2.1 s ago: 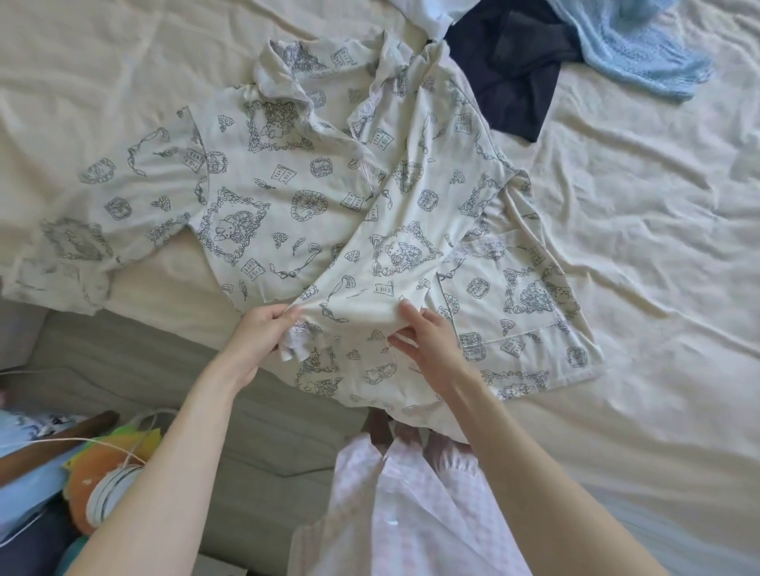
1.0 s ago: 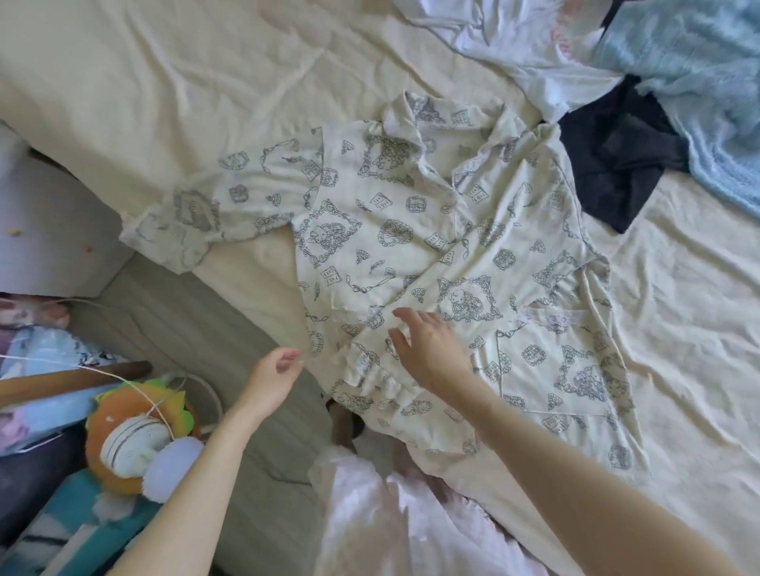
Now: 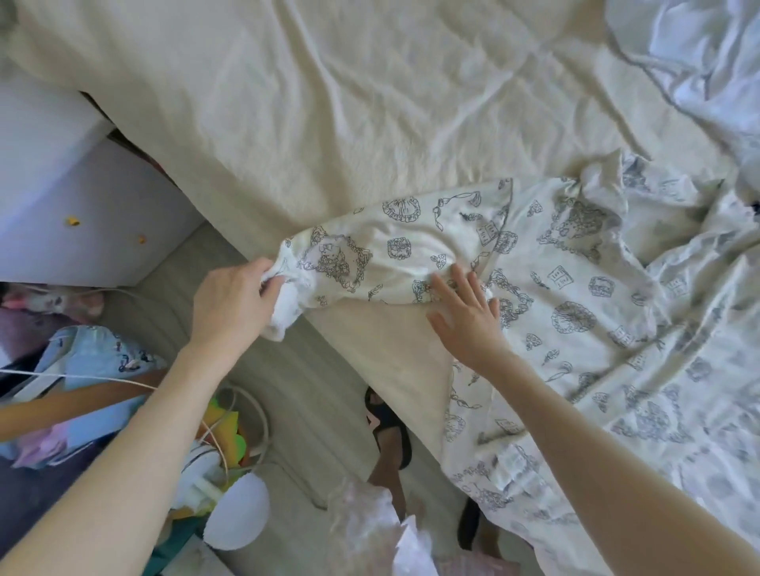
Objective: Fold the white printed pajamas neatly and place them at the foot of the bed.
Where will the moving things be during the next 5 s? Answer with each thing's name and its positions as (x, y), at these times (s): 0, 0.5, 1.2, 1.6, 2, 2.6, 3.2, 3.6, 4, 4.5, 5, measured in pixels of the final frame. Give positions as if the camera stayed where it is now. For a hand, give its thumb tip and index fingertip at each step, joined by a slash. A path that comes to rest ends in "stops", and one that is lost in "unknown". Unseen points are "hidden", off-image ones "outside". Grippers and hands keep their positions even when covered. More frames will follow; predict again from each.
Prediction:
white printed pajama top: (617, 350) (695, 411) (671, 402) (730, 428) (687, 410) (646, 386) (622, 368) (624, 360) (624, 360) (612, 360) (617, 355)
left hand: (276, 274)/(263, 282) outside (674, 507)/(697, 453) outside (671, 503)/(670, 486) (511, 321)/(497, 306) (476, 306)/(475, 314) (501, 279)/(493, 264) (727, 193)/(723, 182) (728, 161)/(712, 162) (728, 179)/(730, 145)
right hand: (429, 309)/(433, 270) (750, 453)/(693, 437) (752, 479)/outside outside outside (599, 220)/(602, 246) (518, 175)/(533, 183) (643, 195)/(629, 186) outside outside outside

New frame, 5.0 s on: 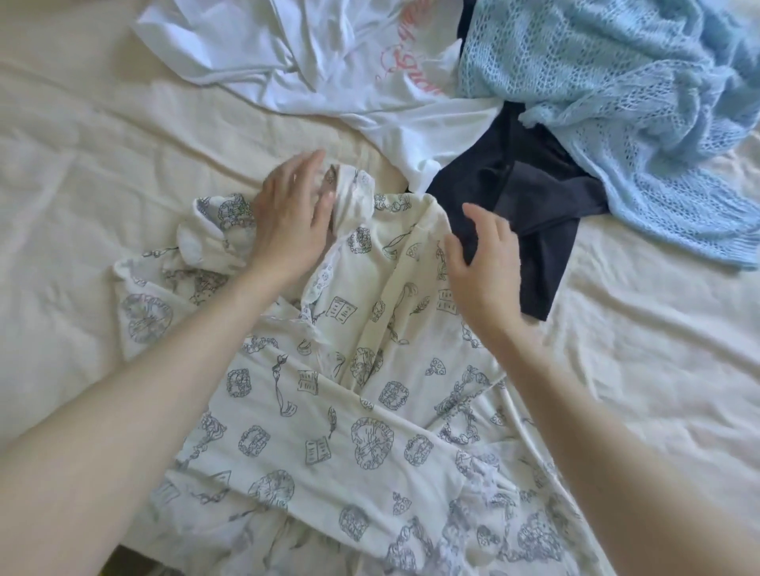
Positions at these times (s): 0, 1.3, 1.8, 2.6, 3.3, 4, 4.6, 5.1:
white printed pajama top: (338, 398) (338, 398) (338, 398) (338, 398) (339, 434) (337, 500) outside outside
left hand: (323, 189)/(314, 148) (355, 256)/(357, 217) (386, 278)/(386, 232) outside/(203, 548) outside outside outside outside
right hand: (452, 235)/(465, 204) (398, 466)/(389, 433) (408, 468)/(392, 432) outside/(458, 541) (576, 571)/(592, 570) outside outside outside

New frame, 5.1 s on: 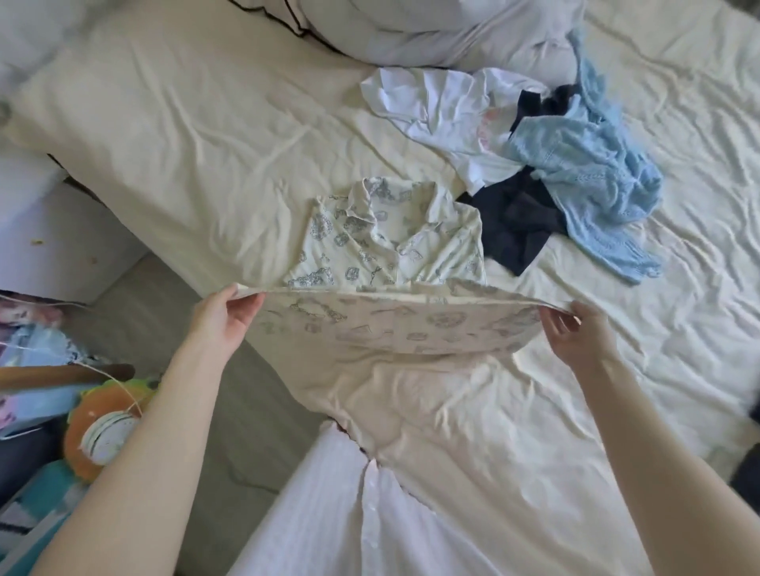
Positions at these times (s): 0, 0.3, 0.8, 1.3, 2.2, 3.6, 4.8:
white printed pajama top: (392, 285) (400, 249) (392, 253) (394, 256) (404, 252) (390, 249) (398, 253)
left hand: (238, 284)/(240, 285) (277, 179)/(277, 178) (326, 174)/(316, 164) (363, 200)/(358, 201) (389, 201)/(379, 197) (309, 177)/(314, 171) (292, 281)/(292, 291)
right hand: (565, 299)/(565, 301) (536, 202)/(534, 199) (491, 188)/(500, 188) (458, 200)/(477, 200) (447, 200)/(444, 206) (502, 228)/(497, 217) (395, 294)/(397, 278)

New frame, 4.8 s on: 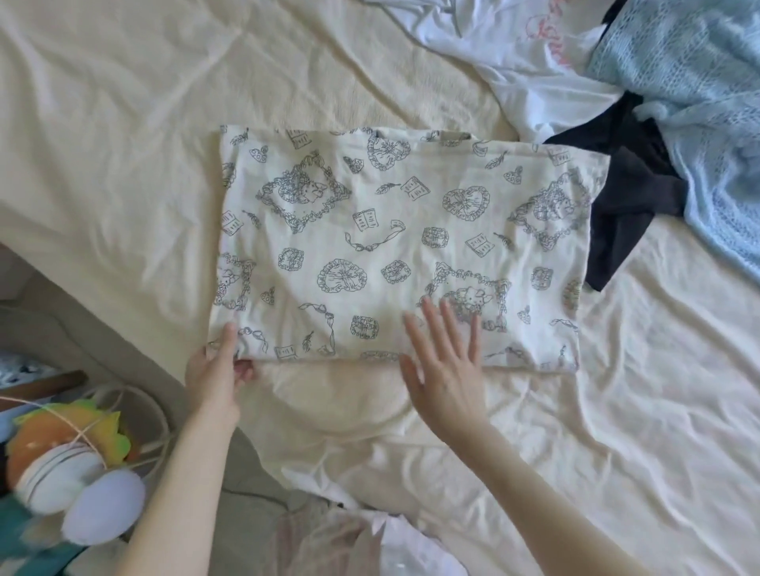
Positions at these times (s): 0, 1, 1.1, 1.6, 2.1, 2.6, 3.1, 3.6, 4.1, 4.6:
white printed pajama top: (404, 249) (502, 255) (500, 256) (498, 256) (494, 297) (496, 424) (488, 352) (475, 346) (474, 340) (479, 348)
left hand: (234, 322)/(237, 337) (485, 367)/(498, 325) (438, 360)/(470, 315) (423, 368)/(458, 327) (384, 391)/(429, 354) (398, 489)/(434, 465) (438, 304)/(431, 301) (415, 328)/(387, 324) (456, 347)/(458, 308) (439, 341)/(439, 301)
right hand: (404, 350)/(407, 315) (576, 321)/(562, 325) (563, 336)/(565, 335) (569, 329)/(570, 340) (548, 403)/(547, 398) (586, 522)/(607, 522) (590, 311)/(569, 313) (466, 358)/(479, 316) (488, 339)/(509, 298) (554, 330)/(553, 310)

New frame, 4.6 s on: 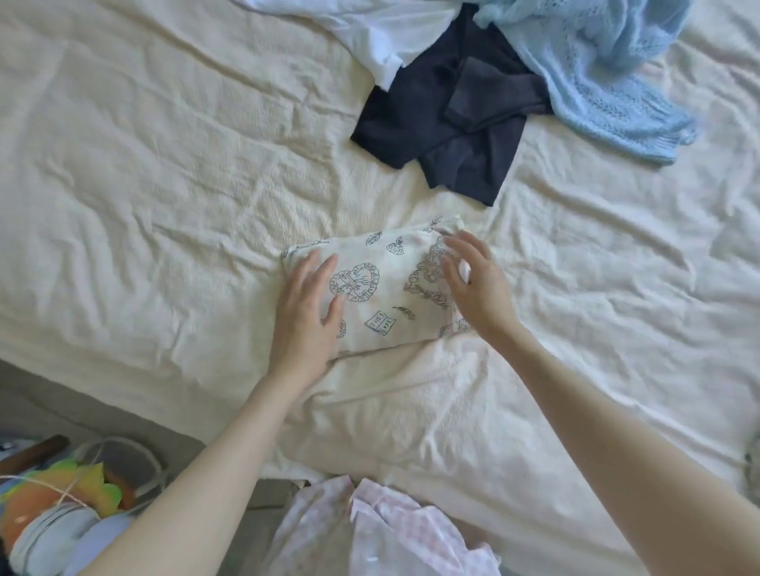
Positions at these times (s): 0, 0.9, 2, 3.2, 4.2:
white printed pajama top: (380, 289) (385, 310) outside outside outside
left hand: (338, 292)/(327, 253) (305, 286)/(290, 274) outside outside outside
right hand: (446, 252)/(446, 234) (470, 295)/(472, 299) outside outside outside

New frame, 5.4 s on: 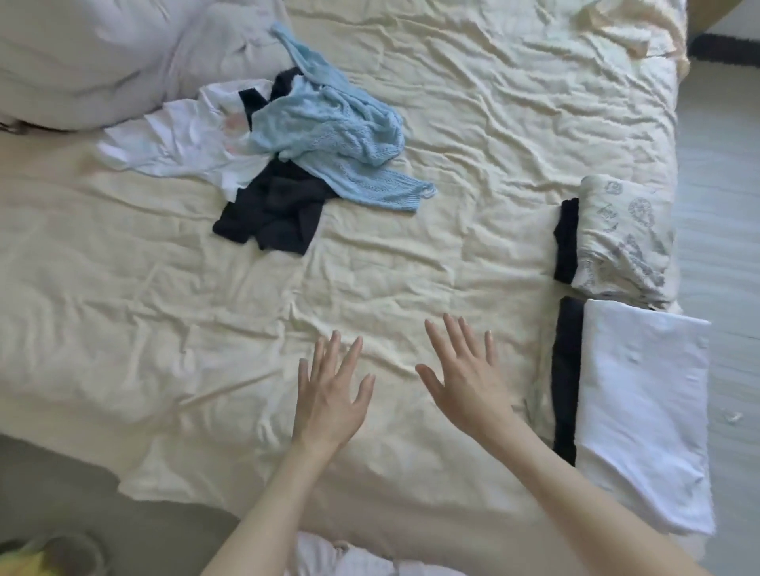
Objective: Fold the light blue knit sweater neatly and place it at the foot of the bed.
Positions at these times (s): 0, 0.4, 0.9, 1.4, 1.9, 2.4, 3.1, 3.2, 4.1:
light blue knit sweater: (332, 125) (332, 125) (332, 125) (342, 129) (302, 154) (225, 258) (267, 379) (267, 379) (222, 360)
left hand: (369, 372)/(358, 333) (261, 341)/(264, 308) (261, 251)/(247, 211) (275, 258)/(258, 216) (250, 280)/(242, 236) (147, 285)/(145, 291) (193, 444)/(214, 431) (199, 427)/(218, 413) (169, 333)/(165, 340)
right hand: (417, 361)/(429, 314) (313, 317)/(323, 284) (306, 230)/(312, 204) (314, 145)/(316, 142) (279, 214)/(280, 221) (165, 260)/(169, 258) (354, 452)/(352, 460) (331, 420)/(332, 422) (233, 254)/(234, 266)

